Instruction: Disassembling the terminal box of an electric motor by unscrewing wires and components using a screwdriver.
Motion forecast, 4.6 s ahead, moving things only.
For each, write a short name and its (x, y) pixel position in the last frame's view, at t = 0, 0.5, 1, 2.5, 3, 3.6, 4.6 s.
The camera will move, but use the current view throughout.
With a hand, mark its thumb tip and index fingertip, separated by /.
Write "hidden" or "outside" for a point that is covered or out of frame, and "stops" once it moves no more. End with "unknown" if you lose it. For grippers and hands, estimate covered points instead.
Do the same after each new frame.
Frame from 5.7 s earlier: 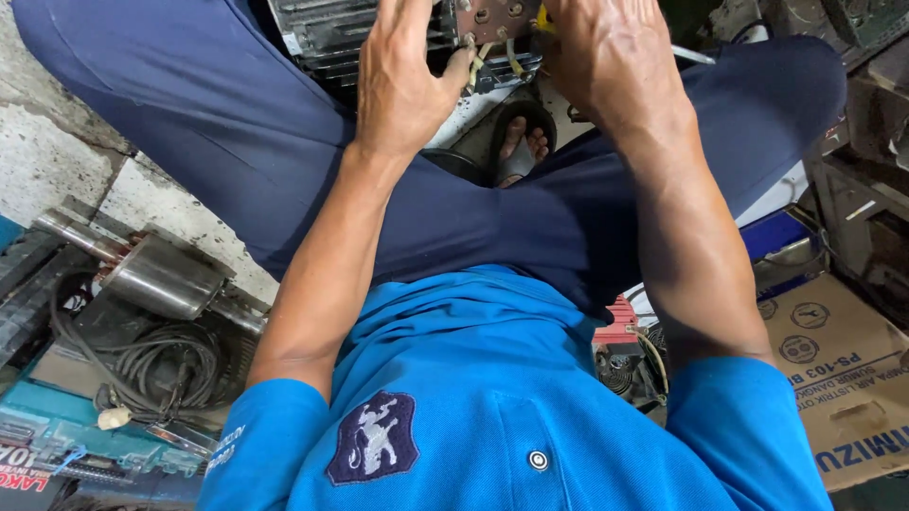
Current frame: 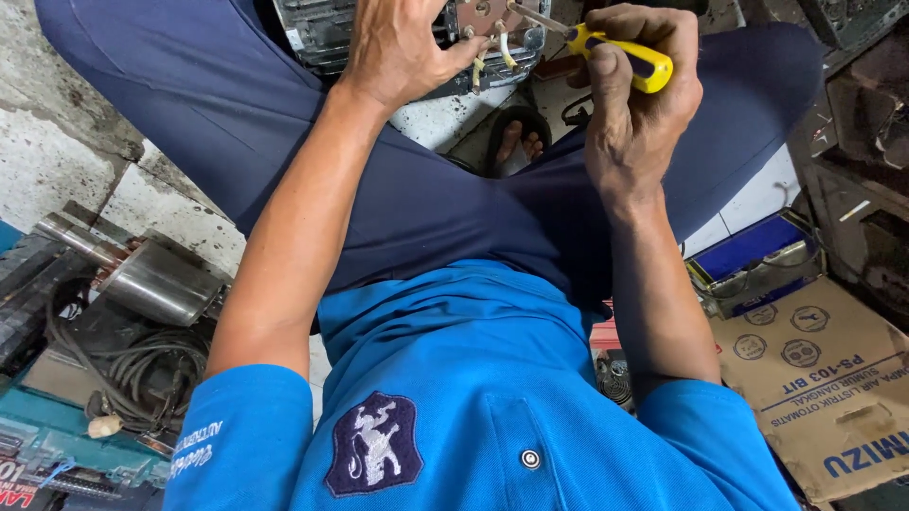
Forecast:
yellow-handled screwdriver: (585, 41) (560, 44) (551, 47) (549, 141) (539, 157) (536, 157) (533, 164)
brown terminal block with studs: hidden hidden (498, 17) (505, 48) stops
right hand: (594, 48)/(607, 18) (532, 66)/(587, 34) (563, 77)/(557, 60) (536, 178)/(538, 176) (522, 196)/(522, 194) (526, 196)/(521, 191) (516, 205)/(517, 199)

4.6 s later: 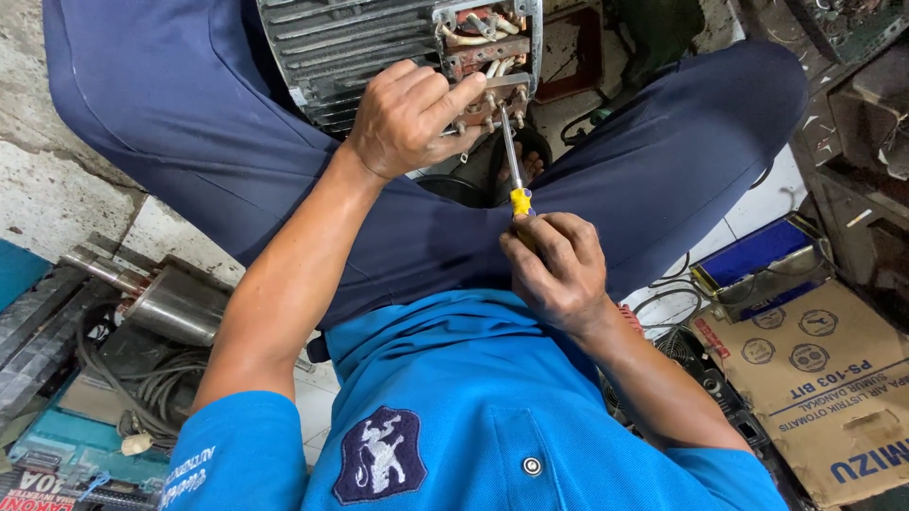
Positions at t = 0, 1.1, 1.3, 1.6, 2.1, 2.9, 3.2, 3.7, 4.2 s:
yellow-handled screwdriver: (520, 202) (521, 160) (519, 157) (515, 159) (511, 157) (524, 196) (519, 204) stops
brown terminal block with studs: (490, 99) (482, 68) (479, 64) (476, 66) (474, 68) (488, 95) stops
left hand: (476, 112)/(480, 77) (480, 87)/(474, 38) (473, 88)/(470, 34) (472, 91)/(468, 42) (467, 88)/(464, 41) (475, 108)/(484, 72) (477, 112)/(479, 77) stops
right hand: (506, 239)/(505, 235) (515, 206)/(506, 192) (516, 203)/(507, 189) (511, 203)/(501, 190) (510, 202)/(499, 190) (518, 235)/(512, 228) (510, 241)/(506, 237) stops

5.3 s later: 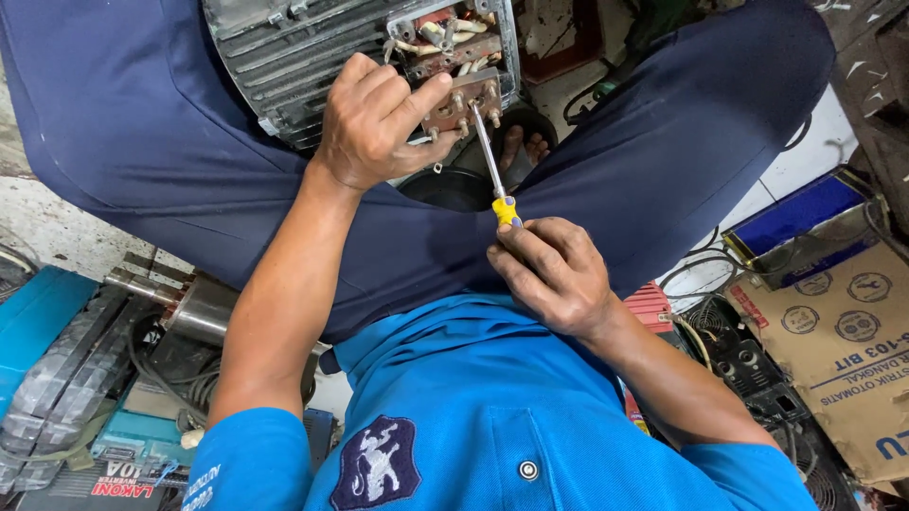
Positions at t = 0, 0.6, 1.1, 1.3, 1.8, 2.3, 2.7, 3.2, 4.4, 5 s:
yellow-handled screwdriver: (504, 210) (513, 196) (535, 164) (534, 164) (527, 156) (525, 147) (523, 144) (530, 146) (568, 187) (590, 189)
brown terminal block with studs: (460, 102) (455, 97) (459, 78) (458, 80) (459, 72) (459, 66) (463, 60) (460, 62) (440, 53) (442, 35)
small brass screw: (472, 102) (466, 94) (471, 77) (469, 80) (466, 74) (464, 73) (463, 69) (466, 72) (472, 92) (491, 84)
left hand: (450, 112)/(450, 78) (451, 111)/(438, 68) (461, 96)/(440, 52) (457, 100)/(440, 54) (461, 88)/(442, 49) (455, 92)/(437, 53) (457, 86)/(439, 41) (451, 87)/(434, 45) (435, 88)/(420, 30) (438, 64)/(387, 69)
right hand: (494, 244)/(495, 249) (514, 232)/(508, 230) (538, 196)/(554, 196) (535, 202)/(555, 199) (530, 186)/(544, 191) (533, 177)/(541, 178) (530, 174)/(538, 176) (538, 174)/(551, 175) (579, 229)/(618, 235) (606, 230)/(649, 248)

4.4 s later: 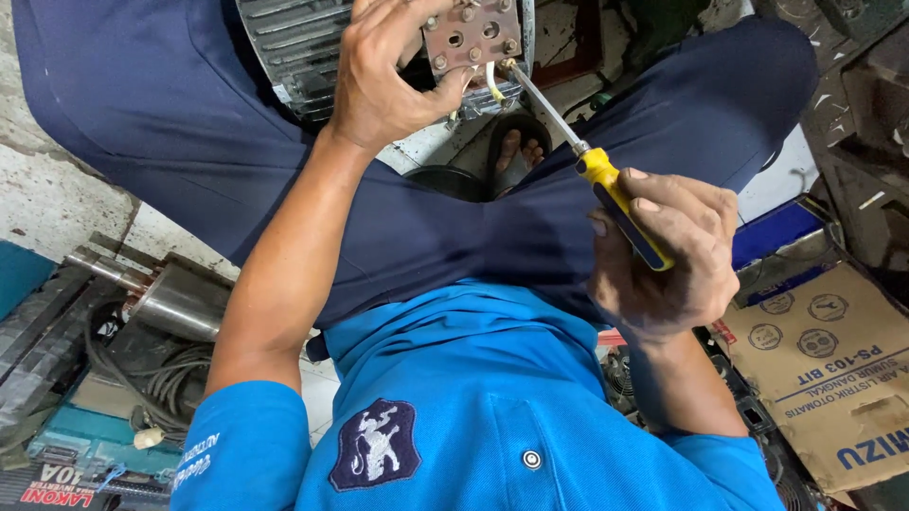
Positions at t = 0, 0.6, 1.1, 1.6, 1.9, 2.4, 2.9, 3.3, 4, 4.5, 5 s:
yellow-handled screwdriver: (594, 165) (616, 166) (598, 161) (563, 149) (558, 149) (556, 144) (559, 146) (555, 144) (541, 140) (558, 149) (572, 147)
brown terminal block with studs: (473, 33) (475, 16) (479, 33) (486, 42) (490, 45) (489, 45) (485, 47) (487, 48) (487, 47) (495, 36) (499, 32)
small brass screw: (508, 64) (529, 56) (513, 64) (491, 64) (489, 65) (490, 63) (493, 65) (490, 66) (479, 68) (514, 66) (525, 58)
left hand: (462, 68)/(457, 6) (468, 45)/(417, 46) (474, 62)/(464, 6) (487, 71)/(464, 32) (489, 76)/(468, 30) (481, 70)/(465, 38) (478, 71)/(468, 33) (478, 70)/(465, 38) (480, 68)/(474, 31) (491, 62)/(478, 23) (488, 57)/(481, 13)
right hand: (600, 208)/(641, 212) (627, 208)/(673, 223) (602, 203)/(644, 208) (569, 183)/(599, 185) (562, 182)/(594, 186) (563, 176)/(589, 180) (564, 175)/(589, 178) (558, 175)/(584, 176) (550, 176)/(565, 171) (552, 183)/(577, 185) (564, 181)/(592, 182)

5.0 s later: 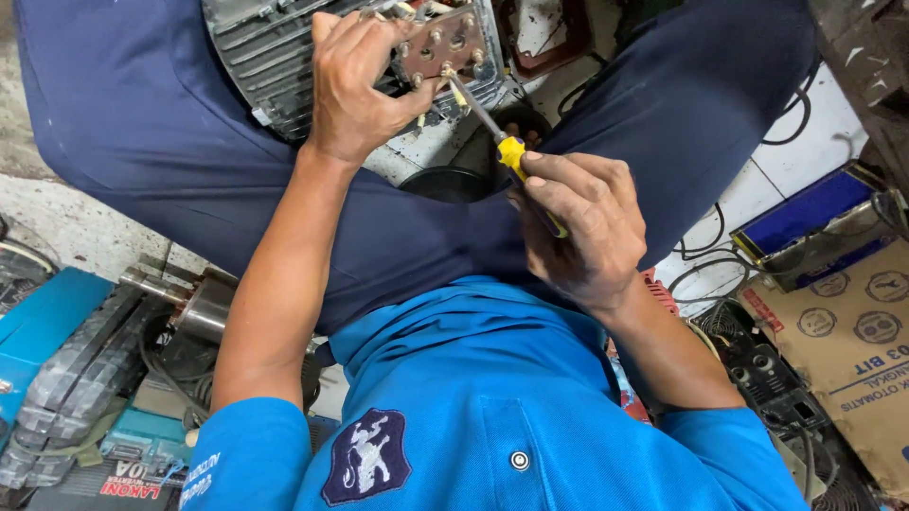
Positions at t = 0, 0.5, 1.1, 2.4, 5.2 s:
yellow-handled screwdriver: (511, 152) (511, 152) (525, 152) (531, 157) (534, 169)
brown terminal block with studs: (440, 47) (440, 49) (415, 24) (419, 27) (430, 43)
left hand: (435, 72)/(418, 32) (434, 77)/(420, 28) (416, 56)/(383, 31) (416, 58)/(370, 67) (430, 70)/(400, 53)
right hand: (513, 186)/(532, 185) (518, 186)/(536, 187) (532, 192)/(562, 192) (542, 194)/(567, 191) (544, 198)/(570, 209)

